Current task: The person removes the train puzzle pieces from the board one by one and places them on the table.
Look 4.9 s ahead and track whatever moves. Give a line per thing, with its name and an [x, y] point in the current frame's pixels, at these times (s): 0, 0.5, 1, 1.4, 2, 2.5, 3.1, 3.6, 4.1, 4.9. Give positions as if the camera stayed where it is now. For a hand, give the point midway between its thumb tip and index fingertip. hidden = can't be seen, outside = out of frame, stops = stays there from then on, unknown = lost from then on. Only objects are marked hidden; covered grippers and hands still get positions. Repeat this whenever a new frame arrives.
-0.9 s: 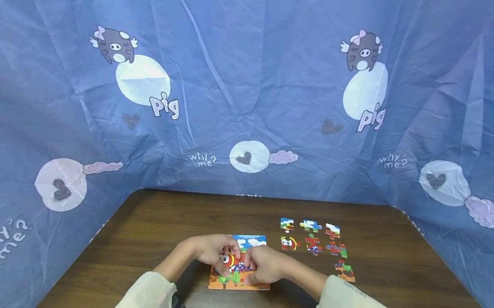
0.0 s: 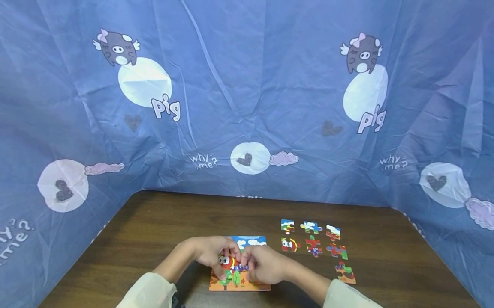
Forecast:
orange edge puzzle piece with small tree and train wheels: [240, 277] [247, 275] [272, 269] [290, 268] [311, 272] [323, 273] stops
left hand: [230, 264] [230, 264] [231, 264] [231, 264] [231, 264] [231, 264] [231, 264] [231, 263] [232, 263] [229, 245]
right hand: [245, 266] [254, 262] [278, 257] [296, 257] [316, 260] [326, 261] [320, 262] [320, 264] [316, 261] [286, 256]

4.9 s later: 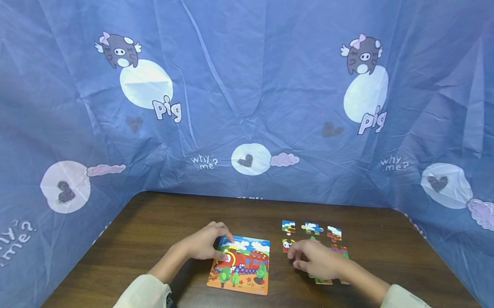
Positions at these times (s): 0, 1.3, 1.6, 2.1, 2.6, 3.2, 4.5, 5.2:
orange corner puzzle piece with green tree: [219, 277] [219, 277] [219, 277] [222, 277] [223, 274] [226, 273] [281, 252] [293, 259]
right hand: [287, 257] [240, 263] [232, 266] [228, 269] [229, 269] [231, 262] [281, 242] [292, 247]

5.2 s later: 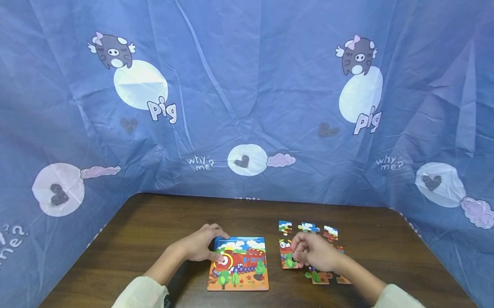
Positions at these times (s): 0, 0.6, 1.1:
orange corner puzzle piece with green tree: [289, 259] [291, 269] [292, 273]
right hand: [288, 247] [290, 258] [290, 261]

